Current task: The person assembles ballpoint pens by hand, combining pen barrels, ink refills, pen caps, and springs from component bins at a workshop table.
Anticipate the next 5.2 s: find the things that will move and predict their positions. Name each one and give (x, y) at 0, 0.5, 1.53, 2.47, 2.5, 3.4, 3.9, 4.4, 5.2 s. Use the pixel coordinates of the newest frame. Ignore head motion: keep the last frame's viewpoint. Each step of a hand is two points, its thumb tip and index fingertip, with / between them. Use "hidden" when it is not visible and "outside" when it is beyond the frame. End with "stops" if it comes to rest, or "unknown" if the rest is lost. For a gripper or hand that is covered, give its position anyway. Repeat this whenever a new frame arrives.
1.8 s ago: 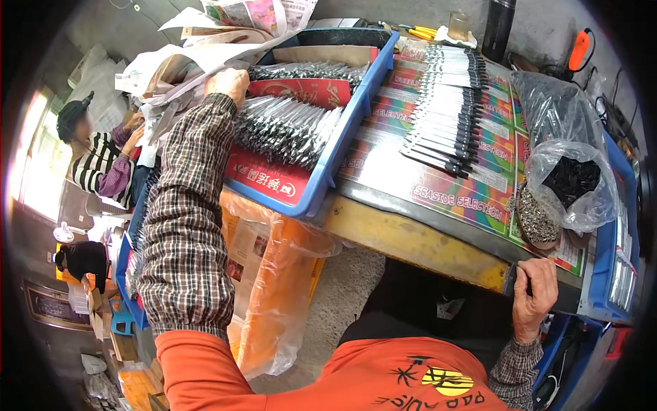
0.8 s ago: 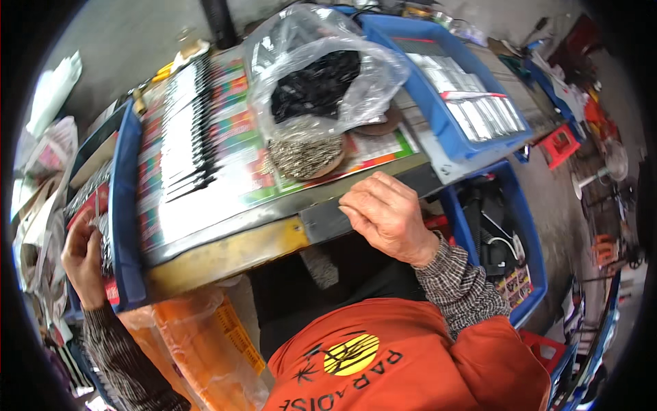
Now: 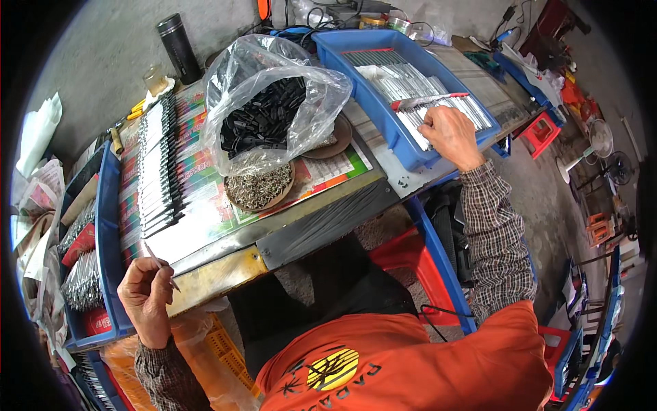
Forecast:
slim silver pen part: (160, 267) (183, 269) (238, 280) (262, 286) (263, 286) (264, 286) (278, 318) (262, 279) (250, 280)
slim silver pen barrel: hidden hidden (298, 253) (271, 282) (271, 282) (272, 282) (279, 320) (265, 280) (253, 282)
left hand: (163, 267)/(161, 266) (184, 268)/(183, 269) (243, 286)/(239, 279) (262, 289)/(263, 282) (263, 289)/(264, 283) (263, 290)/(268, 283) (281, 309)/(286, 308) (270, 276)/(261, 270) (252, 284)/(245, 276)
right hand: (425, 128)/(432, 126) (430, 127)/(433, 125) (300, 272)/(298, 264) (273, 303)/(254, 266) (273, 303)/(254, 266) (274, 305)/(255, 267) (278, 299)/(273, 295) (271, 269)/(267, 259) (280, 140)/(279, 130)

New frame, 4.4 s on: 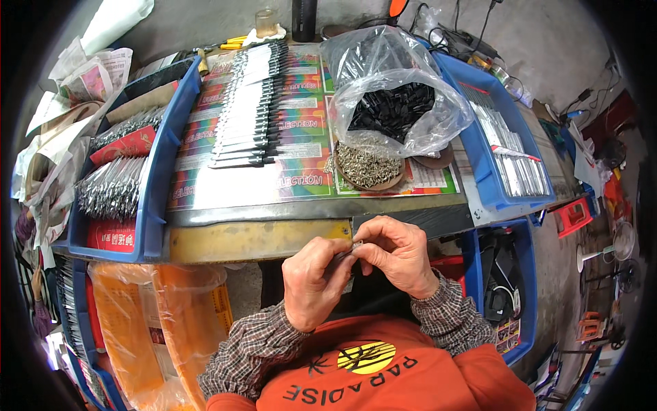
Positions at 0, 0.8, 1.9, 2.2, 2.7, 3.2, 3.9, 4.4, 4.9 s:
slim silver pen part: (343, 256) (327, 252) (342, 278) (341, 280) (341, 288) hidden hidden hidden hidden
slim silver pen barrel: (346, 258) (329, 255) (344, 280) (343, 283) (342, 290) hidden hidden hidden hidden
black plastic cap: hidden hidden (370, 257) (363, 265) (358, 277) (358, 286) (358, 299) (360, 298) (362, 290)
left hand: (350, 255)/(348, 246) (325, 257)/(326, 247) (342, 285)/(342, 273) (341, 286)/(344, 275) (343, 290)/(345, 281) (343, 297)/(344, 288) (346, 306)/(346, 298) (344, 305)/(346, 295) (348, 297)/(348, 289)
right hand: (357, 248)/(355, 238) (387, 134)/(388, 124) (374, 262)/(367, 246) (367, 268)/(361, 254) (362, 278)/(354, 270) (357, 293)/(354, 281) (359, 302)/(356, 293) (360, 302)/(357, 293) (364, 295)/(360, 282)

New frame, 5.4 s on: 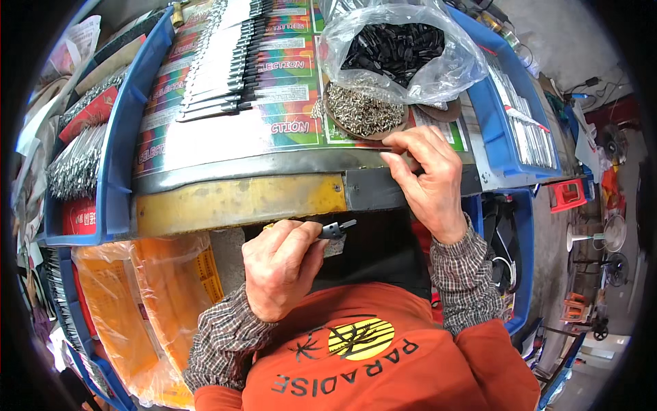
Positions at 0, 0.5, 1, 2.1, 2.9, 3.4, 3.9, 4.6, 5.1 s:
left hand: (318, 241)/(319, 231) (309, 241)/(308, 226) (314, 242)/(314, 227) (329, 255)/(328, 244) (326, 248)/(327, 236) (308, 236)/(310, 225) (308, 236)/(310, 223) (314, 241)/(314, 229) (319, 246)/(321, 234)
right hand: (387, 156)/(391, 143) (373, 145)/(382, 131) (377, 138)/(383, 133) (346, 236)/(351, 228) (344, 245)/(348, 229) (392, 141)/(398, 127) (384, 143)/(389, 129) (384, 153)/(389, 148) (341, 236)/(348, 228)

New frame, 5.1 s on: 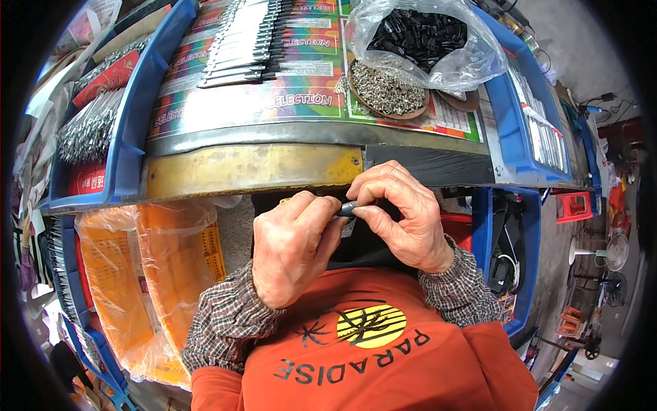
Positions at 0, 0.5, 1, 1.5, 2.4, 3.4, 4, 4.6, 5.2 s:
black plastic cap: (348, 209) (346, 212) (342, 189) (249, 59) (275, 6) hidden hidden hidden hidden
left hand: (332, 220)/(336, 207) (327, 225)/(332, 209) (322, 200)/(324, 186) (238, 66)/(237, 56) (263, 7)/(270, 1) outside (71, 113)/(74, 113) (71, 117)/(72, 113) (72, 108)/(71, 111)
right hand: (356, 211)/(364, 203) (356, 222)/(357, 213) (366, 196)/(367, 179) (374, 166)/(380, 153) (368, 184)/(370, 166) (379, 170)/(380, 158) (382, 162)/(380, 151) stops

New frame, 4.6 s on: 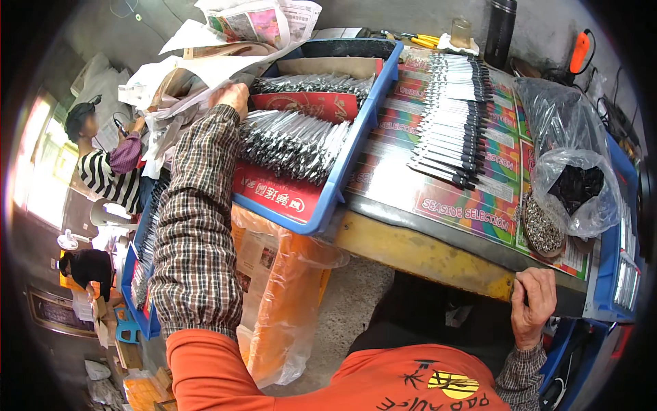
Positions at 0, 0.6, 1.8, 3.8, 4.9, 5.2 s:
slim silver pen part: hidden (262, 100) (493, 254) (488, 285) (500, 304) (496, 311)
slim silver pen barrel: hidden hidden hidden hidden (552, 309) (515, 315)
left hand: (237, 106)/(238, 102) (249, 103)/(247, 104) (485, 275)/(480, 270) (489, 289)/(489, 281) (502, 304)/(501, 298) (500, 309)/(502, 302)
right hand: (518, 282)/(522, 274) (516, 281)/(521, 276) (611, 272)/(614, 275) (612, 273)/(614, 275) (545, 315)/(545, 311) (506, 326)/(513, 301)

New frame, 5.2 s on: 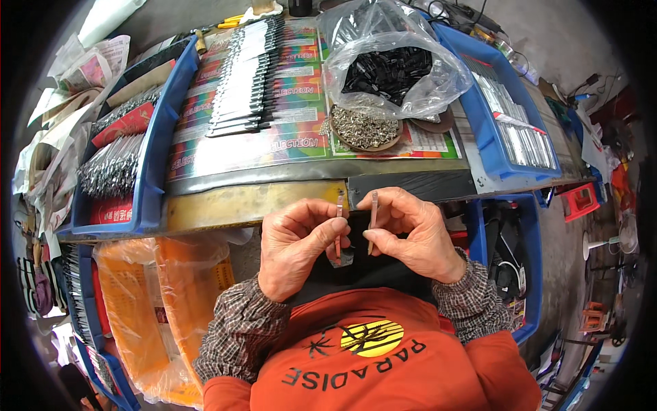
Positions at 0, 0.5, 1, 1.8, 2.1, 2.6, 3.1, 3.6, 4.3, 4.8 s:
slim silver pen part: (339, 224) (347, 231) (348, 231) (349, 255) (350, 219) (337, 213) (321, 206) (326, 208) (340, 232) (343, 246)
slim silver pen barrel: (373, 221) (354, 231) (354, 231) (353, 257) (353, 222) (339, 216) (323, 211) (328, 212) (342, 235) (345, 249)
black plastic cap: hidden hidden hidden hidden hidden hidden hidden (385, 88) (360, 219) (357, 236)
left hand: (340, 220)/(342, 213) (343, 228)/(348, 221) (347, 230)/(350, 224) (356, 250)/(359, 247) (356, 227)/(352, 213) (338, 222)/(335, 211) (320, 213)/(320, 203) (323, 217)/(321, 206) (336, 239)/(338, 226) (342, 251)/(345, 239)
right hand: (369, 235)/(360, 207) (354, 242)/(343, 200) (352, 243)/(343, 203) (364, 241)/(359, 232) (364, 217)/(362, 208) (387, 129)/(386, 125) (372, 92)/(374, 86) (383, 93)/(390, 84) (368, 218)/(360, 208) (364, 230)/(355, 227)

